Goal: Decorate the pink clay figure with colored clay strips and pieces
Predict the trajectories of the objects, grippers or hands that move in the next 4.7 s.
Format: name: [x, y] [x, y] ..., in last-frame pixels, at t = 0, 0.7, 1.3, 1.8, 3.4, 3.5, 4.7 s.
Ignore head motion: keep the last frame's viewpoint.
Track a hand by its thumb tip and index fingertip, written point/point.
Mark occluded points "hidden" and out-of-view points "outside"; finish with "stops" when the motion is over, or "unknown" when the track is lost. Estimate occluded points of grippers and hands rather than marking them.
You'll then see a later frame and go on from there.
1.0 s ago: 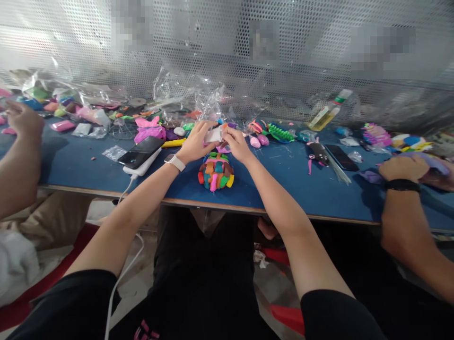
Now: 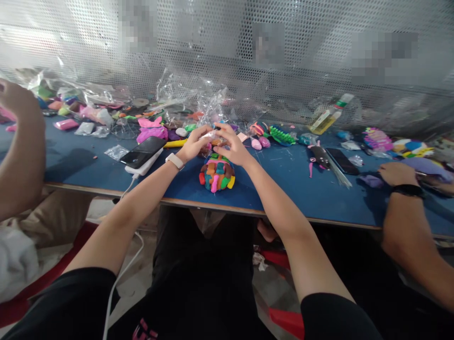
white clay packet: [210, 135] [207, 135] [206, 144] [206, 145] [193, 156] [191, 157] [185, 154]
right hand: [211, 149]/[209, 135] [208, 146]/[206, 139] [211, 151]/[207, 145] [211, 149]/[211, 145] [225, 136]/[224, 138] [222, 140]/[223, 142] [224, 185]/[242, 168]

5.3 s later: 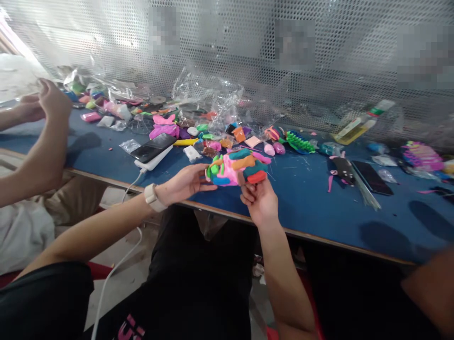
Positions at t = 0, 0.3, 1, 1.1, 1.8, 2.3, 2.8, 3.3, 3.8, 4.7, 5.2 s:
multicolored pink clay figure: [236, 168] [230, 180] [226, 189] [226, 189] [232, 181] [226, 181] stops
small white clay strip: hidden hidden [272, 181] [266, 192] [252, 201] [238, 211] [236, 172] [234, 143] stops
left hand: [210, 165]/[213, 167] [206, 180]/[204, 178] [197, 205]/[201, 191] [199, 206]/[203, 190] [217, 203]/[220, 167] [220, 217]/[228, 206] [236, 146]/[239, 149] [233, 145]/[235, 144] [231, 149]/[237, 146] [229, 144]/[232, 143] [233, 148]/[236, 147]
right hand: [259, 167]/[254, 186] [258, 172]/[255, 182] [257, 182]/[257, 179] [249, 193]/[252, 189] [233, 202]/[242, 184] [237, 208]/[234, 186] unknown

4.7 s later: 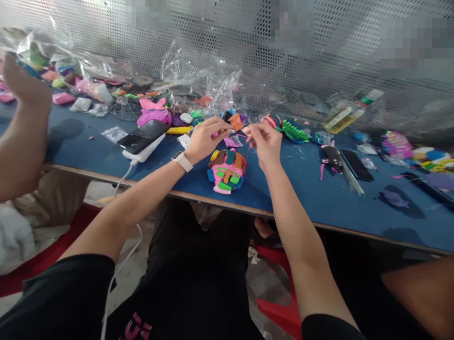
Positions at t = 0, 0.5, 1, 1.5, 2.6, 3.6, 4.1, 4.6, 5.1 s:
small white clay strip: [240, 131] [238, 132] [239, 133] [237, 134] [240, 133] [238, 134] [246, 177] [257, 179] [242, 183]
left hand: [228, 131]/[232, 131] [234, 136]/[236, 134] [225, 132]/[227, 132] [230, 135]/[232, 134] [228, 132]/[224, 136] [229, 134]/[230, 136] [218, 152]/[221, 151] [224, 168]/[227, 168] [229, 176]/[231, 174]
right hand: [249, 123]/[246, 131] [235, 131]/[233, 138] [251, 124]/[248, 129] [239, 131]/[238, 132] [261, 121]/[254, 126] [242, 132]/[242, 136] [252, 174]/[247, 174] [252, 179]/[250, 174] [237, 182]/[237, 181]

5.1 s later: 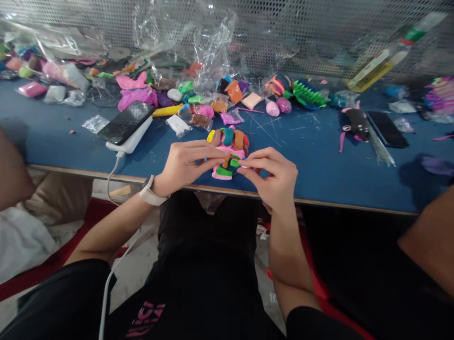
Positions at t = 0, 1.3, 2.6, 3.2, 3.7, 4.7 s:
small white clay strip: [243, 166] [225, 95] [231, 101] [223, 106] [242, 95] [235, 108]
left hand: [226, 160]/[228, 157] [227, 96]/[221, 108] [219, 108]/[216, 107] [222, 113]/[220, 112] [212, 111]/[215, 106] [213, 103]/[213, 102]
right hand: [236, 166]/[236, 165] [218, 103]/[221, 101] [226, 103]/[229, 99] [218, 110]/[217, 106] [244, 91]/[231, 92] [242, 94]/[237, 93]

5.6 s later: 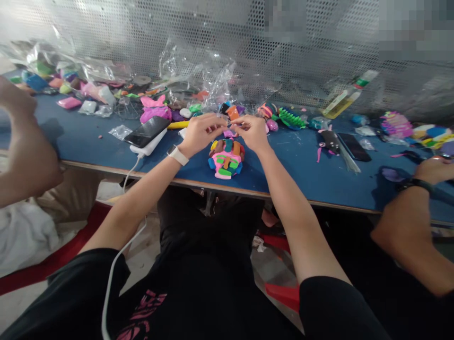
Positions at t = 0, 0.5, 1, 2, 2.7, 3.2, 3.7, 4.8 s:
tiny white clay bit: [225, 122] [220, 136] [221, 145] [220, 143] [222, 140] [221, 145] [219, 142] [222, 158]
left hand: [226, 127]/[226, 129] [217, 139]/[221, 139] [221, 146]/[219, 147] [220, 145]/[220, 144] [218, 142]/[222, 142] [221, 147]/[220, 145] [220, 144]/[217, 144] [224, 161]/[222, 159]

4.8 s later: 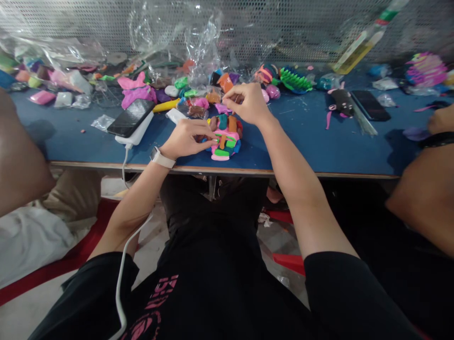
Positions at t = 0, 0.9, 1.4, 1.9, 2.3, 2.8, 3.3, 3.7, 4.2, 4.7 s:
left hand: [218, 142]/[216, 141] [216, 142]/[218, 142] [207, 139]/[217, 144] [208, 140]/[215, 143] [212, 142]/[218, 144] [211, 139]/[220, 145] [212, 140]/[219, 144] [215, 140]/[215, 140] [215, 138]/[213, 139] [217, 142]/[216, 139]
right hand: [217, 101]/[220, 102] [217, 101]/[221, 103] [216, 102]/[221, 103] [217, 102]/[220, 104] [216, 103]/[221, 104] [215, 103]/[221, 104] [216, 103]/[221, 104] [216, 103]/[220, 105] [216, 102]/[221, 104] [217, 95]/[221, 93]

